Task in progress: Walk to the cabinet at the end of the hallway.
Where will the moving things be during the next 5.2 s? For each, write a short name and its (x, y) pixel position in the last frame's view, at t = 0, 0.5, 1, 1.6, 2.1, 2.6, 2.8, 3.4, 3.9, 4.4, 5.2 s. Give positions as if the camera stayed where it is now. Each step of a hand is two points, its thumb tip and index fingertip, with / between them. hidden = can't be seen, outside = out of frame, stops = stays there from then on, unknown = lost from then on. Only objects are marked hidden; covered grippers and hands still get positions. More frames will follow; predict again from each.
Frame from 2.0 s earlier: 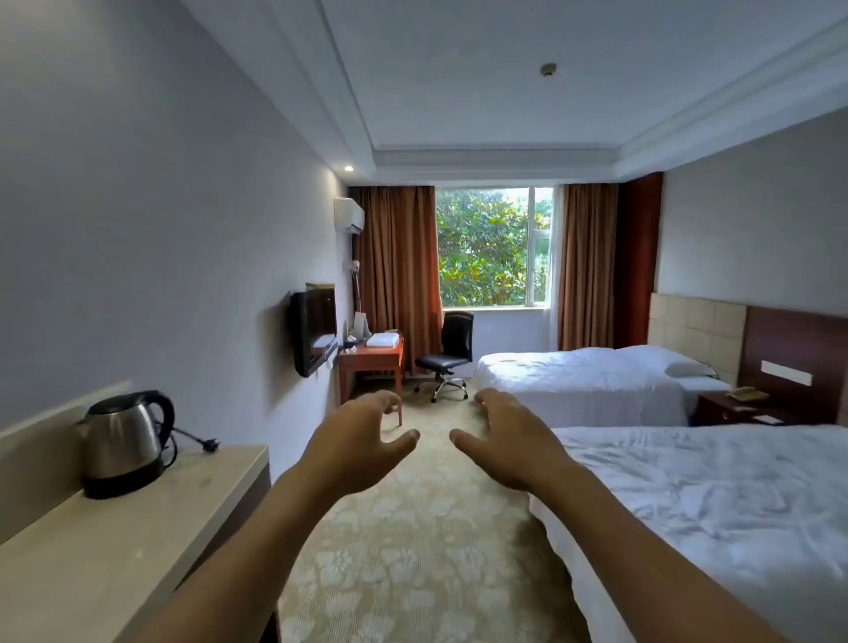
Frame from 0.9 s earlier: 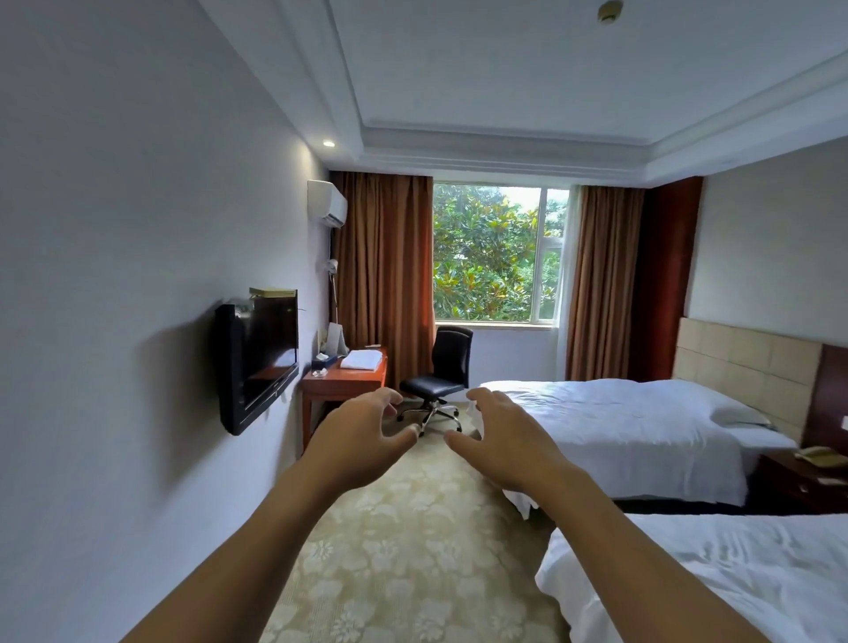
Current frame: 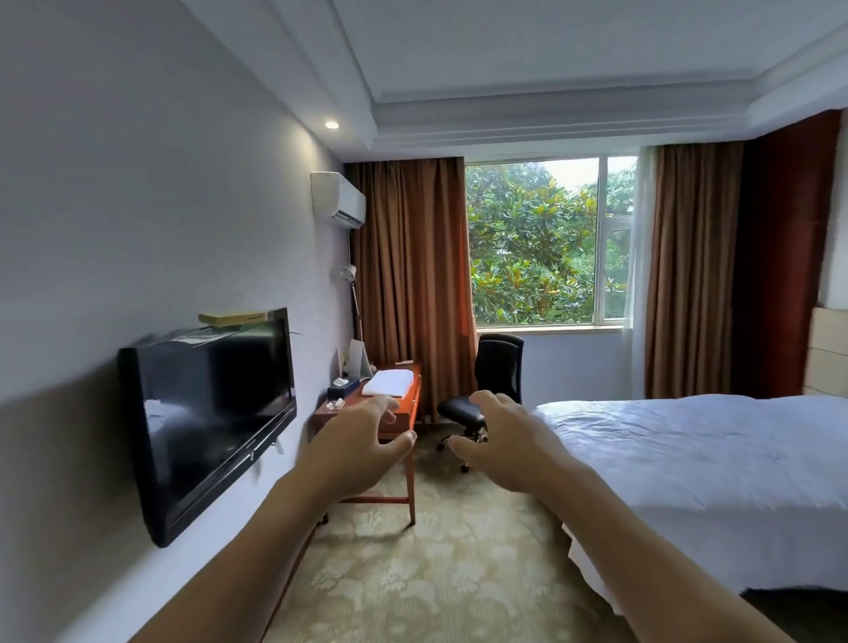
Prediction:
left hand: (415, 431)/(402, 400) (406, 351)/(399, 338) (411, 338)/(406, 329) (446, 329)/(442, 323) (411, 324)/(404, 319) (283, 341)/(265, 334) (235, 356)/(210, 350) (256, 410)/(230, 415) (431, 448)/(445, 465) (543, 553)/(596, 638) unknown
right hand: (447, 434)/(467, 397) (410, 356)/(425, 337) (418, 339)/(427, 330) (455, 324)/(462, 316) (419, 322)/(424, 316) (290, 335)/(281, 324) (242, 348)/(224, 337) (264, 386)/(211, 382) (428, 427)/(396, 430) (484, 566)/(451, 605) unknown

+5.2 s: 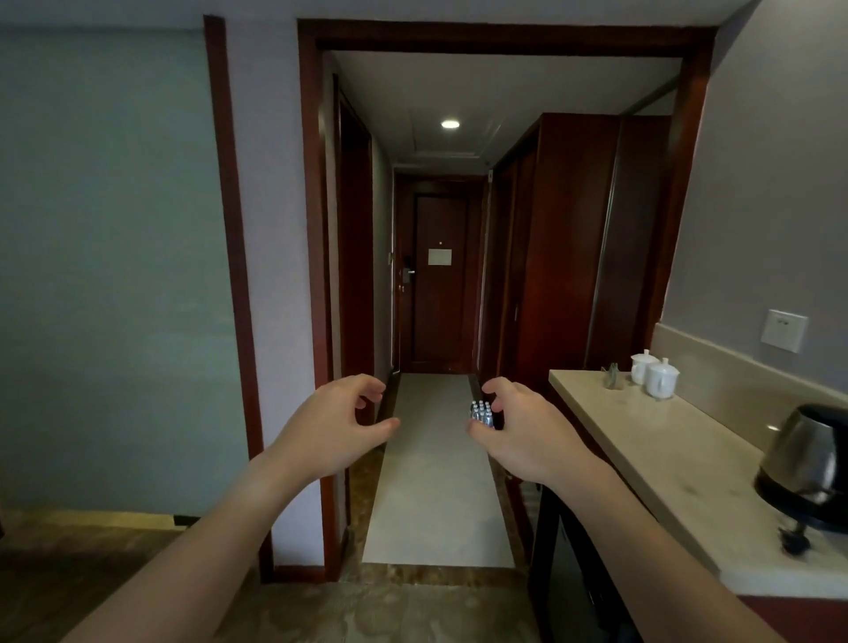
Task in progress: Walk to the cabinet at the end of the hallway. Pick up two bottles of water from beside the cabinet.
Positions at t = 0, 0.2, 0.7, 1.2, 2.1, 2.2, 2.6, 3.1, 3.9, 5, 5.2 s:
left hand: (401, 415)/(392, 382) (397, 382)/(392, 358) (407, 306)/(402, 291) (435, 291)/(430, 280) (436, 267)/(433, 262) (437, 267)/(434, 263) (442, 260)/(439, 257) (460, 259)/(460, 256) (479, 257)/(484, 254) (480, 368)/(483, 367) (478, 381)/(481, 379)
right hand: (464, 417)/(481, 379) (444, 376)/(458, 352) (431, 304)/(442, 291) (446, 287)/(453, 278) (441, 265)/(445, 259) (442, 263)/(446, 258) (445, 259)/(448, 254) (465, 257)/(471, 252) (483, 257)/(492, 253) (485, 365)/(493, 365) (483, 378)/(489, 378)

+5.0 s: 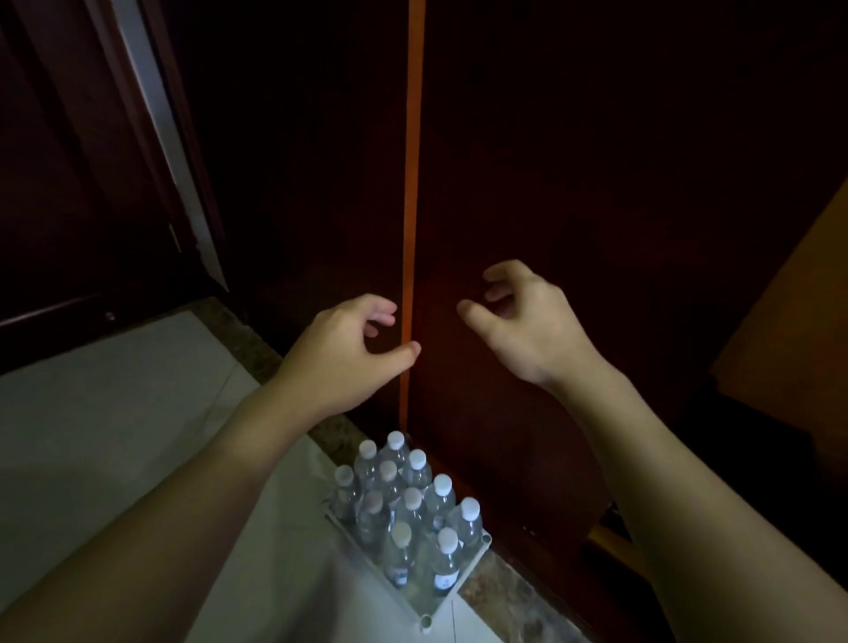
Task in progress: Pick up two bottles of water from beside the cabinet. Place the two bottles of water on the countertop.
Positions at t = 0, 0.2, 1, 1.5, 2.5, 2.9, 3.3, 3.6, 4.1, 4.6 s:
clear water bottle with white cap: (399, 555) (399, 555) (398, 554) (397, 552) (382, 264) hidden hidden hidden hidden hidden
clear water bottle with white cap: (444, 562) (444, 562) (432, 565) (432, 570) (435, 259) hidden hidden hidden hidden hidden
left hand: (421, 345)/(402, 307) (415, 429)/(401, 391) (414, 575)/(399, 545) (421, 571)/(399, 527) (428, 282)/(402, 230) outside unknown
right hand: (459, 302)/(479, 277) (435, 388)/(452, 360) (422, 588)/(429, 546) (412, 595)/(426, 558) (424, 282)/(431, 251) outside unknown

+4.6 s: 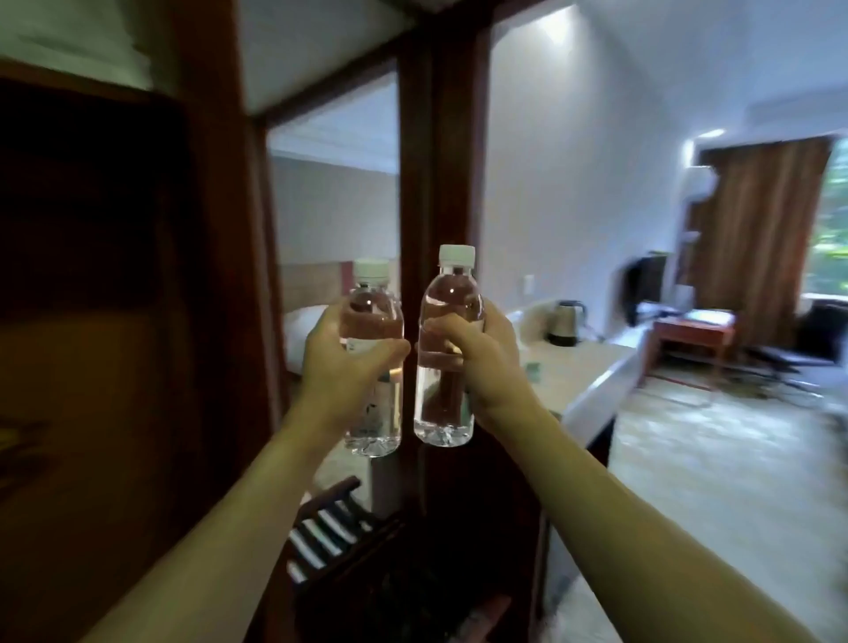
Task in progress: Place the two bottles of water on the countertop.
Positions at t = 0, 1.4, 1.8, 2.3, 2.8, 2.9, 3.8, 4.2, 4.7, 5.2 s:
clear water bottle with white cap: (372, 361) (745, 342) (749, 315) (704, 301) (651, 295) (640, 296) (584, 315) (576, 331) (567, 338) (548, 331)
clear water bottle with white cap: (449, 349) (827, 361) (822, 322) (751, 305) (675, 291) (661, 290) (589, 307) (583, 329) (571, 341) (547, 334)
left hand: (403, 349)/(387, 310) (775, 339)/(760, 312) (771, 313)/(757, 290) (719, 296)/(708, 282) (656, 299)/(643, 287) (641, 299)/(627, 289) (577, 324)/(565, 315) (572, 340)/(558, 333) (573, 351)/(558, 348) (554, 346)/(540, 342)
right hand: (426, 330)/(427, 314) (816, 335)/(823, 325) (804, 301)/(819, 294) (739, 290)/(745, 285) (665, 287)/(665, 283) (646, 287)/(644, 284) (574, 312)/(569, 307) (571, 335)/(571, 326) (575, 354)/(568, 349) (549, 349)/(544, 344)

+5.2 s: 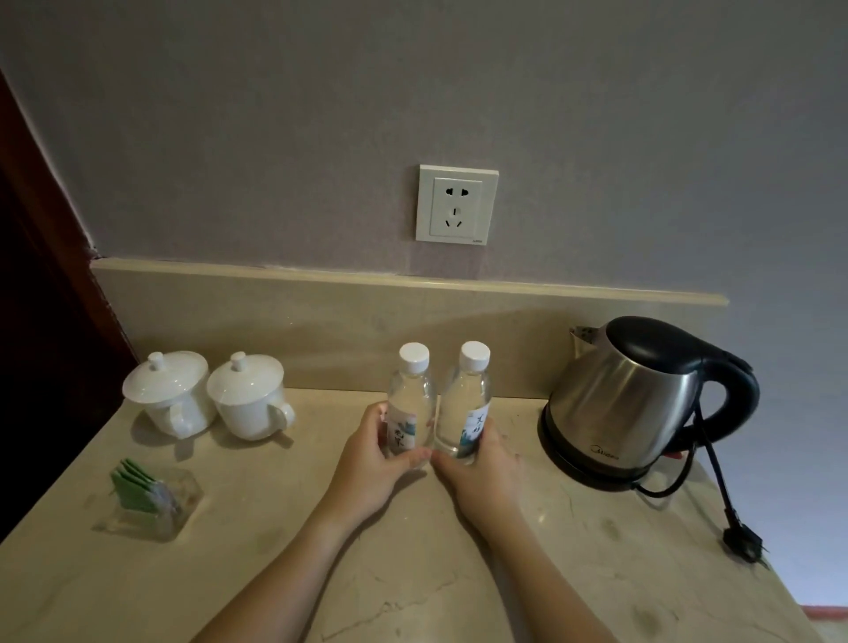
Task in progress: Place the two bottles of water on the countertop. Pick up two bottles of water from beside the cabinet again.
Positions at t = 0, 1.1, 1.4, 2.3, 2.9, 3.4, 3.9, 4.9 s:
clear water bottle with white cap: (411, 402) (407, 367) (407, 368) (391, 406) (391, 406) hidden hidden hidden
clear water bottle with white cap: (464, 403) (456, 372) (456, 371) (445, 391) hidden hidden hidden hidden
left hand: (434, 453)/(408, 413) (421, 412)/(402, 378) (430, 416)/(399, 371) (348, 237)/(335, 212) outside unknown
right hand: (431, 449)/(461, 421) (429, 415)/(458, 405) (424, 418)/(477, 384) (385, 226)/(413, 192) outside unknown

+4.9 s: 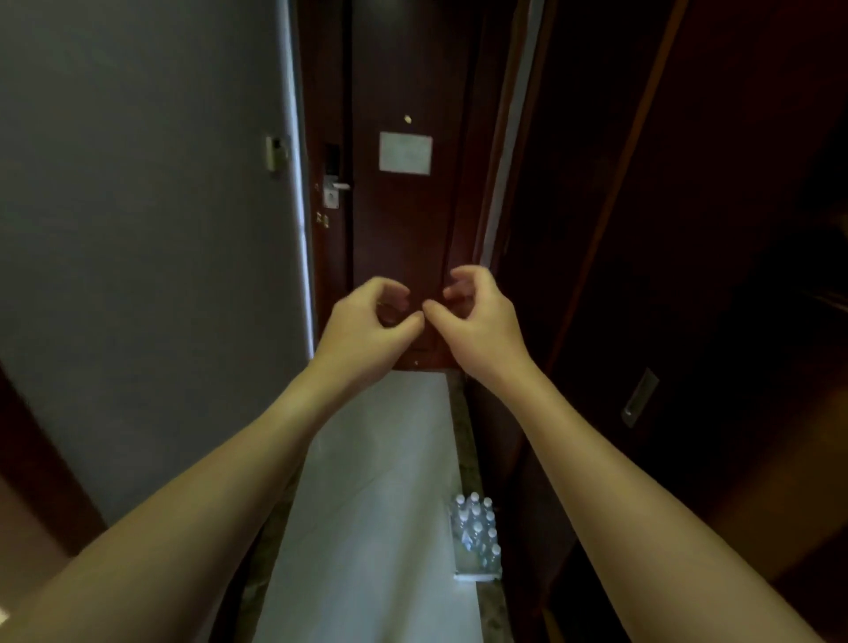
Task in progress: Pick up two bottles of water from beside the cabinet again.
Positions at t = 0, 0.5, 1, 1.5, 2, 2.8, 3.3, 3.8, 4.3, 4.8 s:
clear water bottle with white cap: hidden (462, 518) (462, 518) (462, 518) (461, 517) (460, 516) (497, 378) (560, 209) (563, 169) (697, 192)
clear water bottle with white cap: hidden (475, 530) (475, 530) (475, 530) (473, 529) (471, 528) (512, 395) (588, 214) (596, 183) (780, 235)
left hand: (423, 307)/(415, 291) (477, 250)/(473, 242) (489, 279)/(489, 272) (486, 369)/(488, 362) (466, 507)/(471, 499) (469, 525)/(467, 510) (501, 392)/(502, 371) (578, 208)/(576, 195) (586, 165)/(587, 155) (761, 203)/(754, 176)
right hand: (425, 295)/(450, 269) (499, 254)/(516, 245) (525, 285)/(538, 283) (515, 373)/(523, 369) (476, 511)/(485, 506) (467, 524)/(472, 519) (501, 393)/(518, 387) (578, 209)/(596, 197) (586, 172)/(611, 163) (771, 215)/(831, 190)

